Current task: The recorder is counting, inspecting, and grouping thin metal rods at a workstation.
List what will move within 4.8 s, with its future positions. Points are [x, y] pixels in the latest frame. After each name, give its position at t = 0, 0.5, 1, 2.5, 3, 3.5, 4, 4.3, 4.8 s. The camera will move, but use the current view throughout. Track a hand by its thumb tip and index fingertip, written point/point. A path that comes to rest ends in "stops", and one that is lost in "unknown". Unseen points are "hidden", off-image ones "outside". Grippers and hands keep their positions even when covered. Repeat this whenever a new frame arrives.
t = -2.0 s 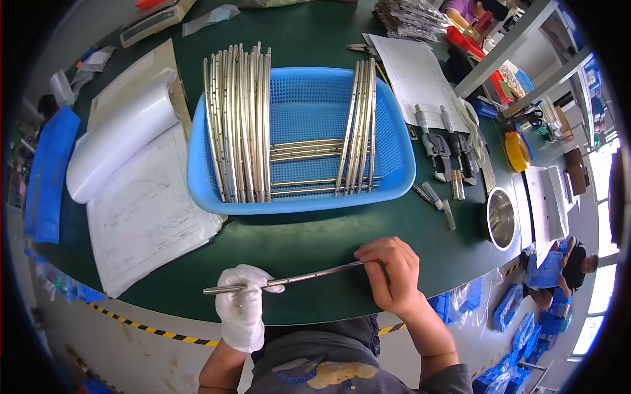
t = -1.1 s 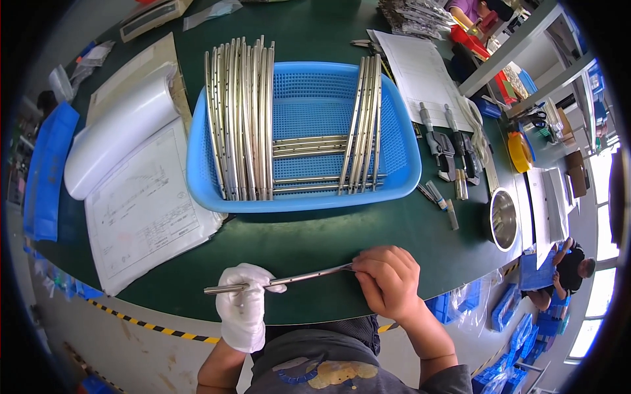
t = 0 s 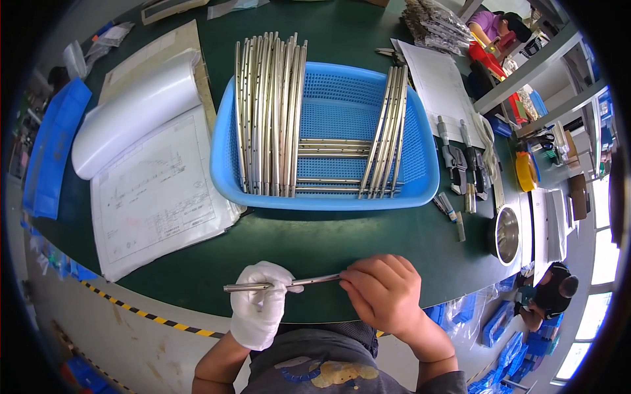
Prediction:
thin steel rod with holes: [317, 280] [316, 280] [315, 281] [314, 277] [294, 249] [296, 163] [366, 125] [369, 130] [369, 130]
small metal pin gauge: [340, 279] [328, 283] [315, 285] hidden hidden [482, 192] [465, 193] [452, 194] [431, 193]
left hand: [279, 283]/[279, 279] [284, 286]/[284, 280] [288, 287]/[288, 281] [255, 270]/[288, 276] [226, 244]/[230, 226] [129, 76]/[160, 81] [366, 78]/[340, 103] [300, 94]/[275, 87] [287, 70]/[266, 84]
right hand: [349, 281]/[353, 276] [333, 284]/[338, 278] [326, 287]/[329, 281] [293, 291]/[291, 283] [258, 290]/[274, 278] [488, 195]/[485, 197] [474, 195]/[475, 197] [457, 193]/[461, 197] [427, 181]/[429, 184]

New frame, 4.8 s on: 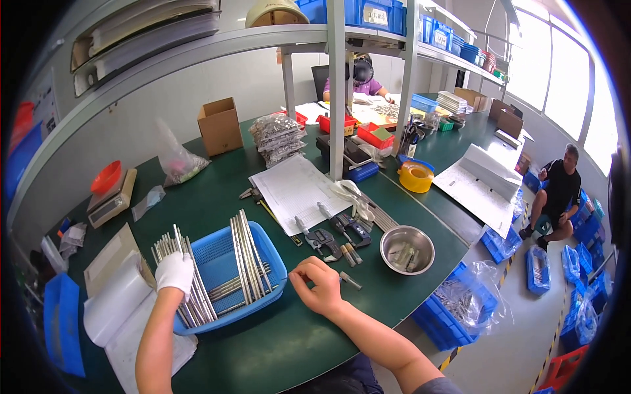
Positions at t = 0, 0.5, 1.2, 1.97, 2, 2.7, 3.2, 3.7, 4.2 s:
thin steel rod with holes: [189, 273] [186, 339] [241, 368] [252, 366] [252, 366] stops
small metal pin gauge: [293, 281] [281, 289] [278, 297] [294, 348] [294, 348] [294, 349] [282, 353] [280, 356] [276, 358]
left hand: [186, 252]/[182, 264] [156, 329]/[176, 336] [226, 365]/[238, 368] [224, 369]/[232, 369] [224, 370]/[232, 369] [224, 369]/[233, 369] [227, 368]/[236, 369] [230, 368]/[238, 370] [232, 369]/[240, 368]
right hand: [294, 273]/[296, 274] [288, 288]/[288, 286] [286, 302]/[285, 295] [305, 346]/[299, 343] [306, 345]/[300, 343] [307, 345]/[299, 343] [291, 354]/[285, 349] [289, 354]/[281, 350] [285, 355]/[278, 352]

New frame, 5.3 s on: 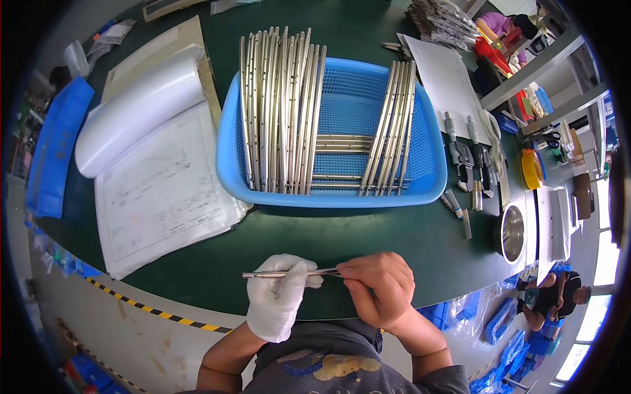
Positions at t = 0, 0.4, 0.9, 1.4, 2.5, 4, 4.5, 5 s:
thin steel rod with holes: [331, 271] [328, 270] [338, 265] [336, 264] [376, 128] [367, 129] stops
thin steel rod with holes: hidden hidden hidden hidden hidden [299, 259] [311, 264] [313, 266]
small metal pin gauge: [337, 275] [322, 273] [339, 271] [316, 273] [474, 194] [374, 267] [361, 263] [355, 263]
left hand: [300, 267]/[307, 266] [303, 266]/[312, 265] [275, 260]/[307, 263] [282, 259]/[303, 261] outside/[327, 51] [218, 241]/[242, 247] [241, 252]/[259, 259] [248, 255]/[263, 262]
right hand: [352, 273]/[352, 272] [334, 273]/[336, 269] [350, 270]/[352, 265] [334, 271]/[334, 270] [473, 196]/[485, 195] [383, 268]/[386, 263] [373, 267]/[373, 262] [366, 264]/[365, 260]

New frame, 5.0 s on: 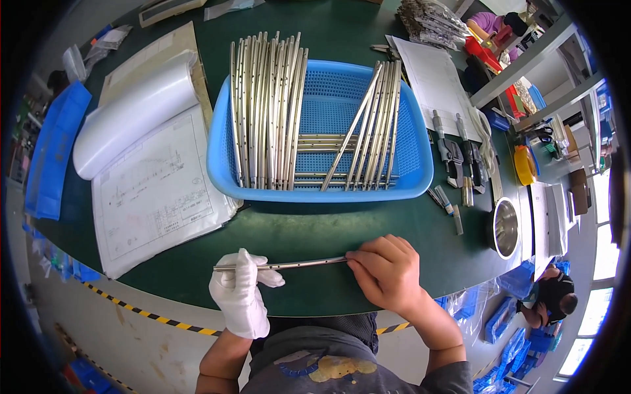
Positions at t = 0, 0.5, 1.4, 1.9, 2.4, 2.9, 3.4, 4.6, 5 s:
thin steel rod with holes: [303, 263] [307, 265] [313, 266] [313, 266] [314, 267] [310, 267] [313, 266] [323, 260] [312, 241]
small metal pin gauge: [345, 260] [344, 266] [332, 273] [311, 269] [309, 272] [299, 271] [292, 274] hidden hidden
left hand: [239, 253]/[254, 260] [247, 256]/[260, 263] [259, 257]/[271, 263] [266, 260]/[277, 263] [271, 260]/[282, 264] [243, 261]/[280, 266] [248, 258]/[286, 261] [232, 255]/[272, 258] [249, 254]/[252, 248]
right hand: [356, 262]/[354, 257] [352, 265]/[356, 261] [339, 272]/[345, 268] [326, 270]/[324, 266] [316, 275]/[320, 268] [310, 273]/[310, 266] [303, 276]/[302, 270] [289, 278]/[292, 275] [289, 286]/[293, 276]

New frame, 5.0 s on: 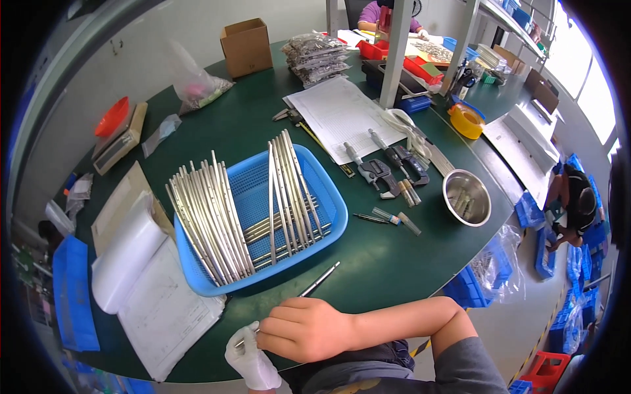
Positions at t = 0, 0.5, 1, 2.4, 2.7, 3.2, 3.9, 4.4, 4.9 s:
thin steel rod with holes: [290, 303] [225, 218] [305, 184] [305, 191] stops
thin steel rod with holes: hidden hidden hidden [220, 219] [184, 221] [273, 322] [278, 324] stops
small metal pin gauge: hidden [348, 228] [337, 236] [331, 233] [330, 241] [324, 297] [329, 305] [322, 311] [314, 313]
left hand: [247, 330]/[248, 325] [137, 167]/[163, 184] [289, 135]/[280, 155] [225, 193]/[223, 202] [162, 189]/[173, 208] [241, 324]/[254, 324] [249, 323]/[262, 325] [253, 324]/[265, 326] [254, 322]/[266, 326]
right hand: [272, 343]/[269, 335] [353, 231]/[357, 225] [343, 236]/[348, 231] [337, 235]/[341, 232] [338, 237]/[340, 235] [338, 292]/[334, 292] [340, 303]/[337, 301] [333, 306]/[331, 303] [322, 313]/[319, 308]

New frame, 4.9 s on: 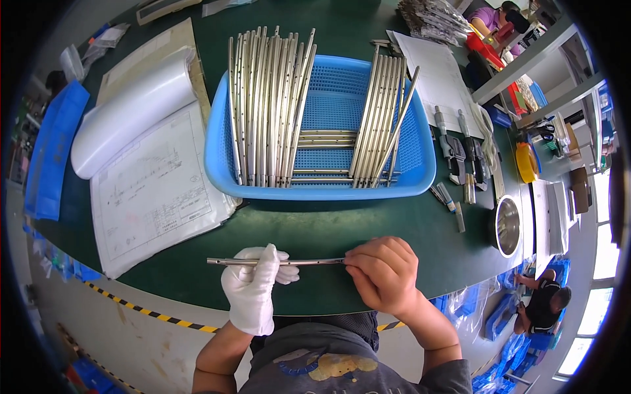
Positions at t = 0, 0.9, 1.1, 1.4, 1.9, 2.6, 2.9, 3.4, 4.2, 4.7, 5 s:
thin steel rod with holes: [299, 262] [305, 264] [306, 264] [309, 265] [310, 263] [316, 262] [315, 263] [321, 260] [265, 110] [337, 109] [342, 112]
small metal pin gauge: [343, 263] [327, 267] [334, 277] [310, 269] [304, 276] [304, 274] [296, 270] [348, 235] [418, 181] [402, 180] [403, 181]
left hand: [268, 248]/[278, 256] [277, 254]/[286, 256] [279, 254]/[286, 257] [284, 255]/[290, 258] [287, 255]/[293, 256] [260, 250]/[291, 258] [259, 250]/[290, 258] [259, 249]/[288, 259] outside/[209, 27] [360, 60]/[333, 78] [341, 61]/[309, 74]
right hand: [351, 265]/[355, 260] [336, 270]/[338, 263] [342, 279]/[347, 271] [321, 271]/[324, 263] [315, 274]/[316, 268] [321, 270]/[321, 266] [311, 268]/[307, 264] [307, 270]/[305, 265] [421, 183]/[431, 181] [404, 183]/[414, 182] [406, 184]/[417, 182]

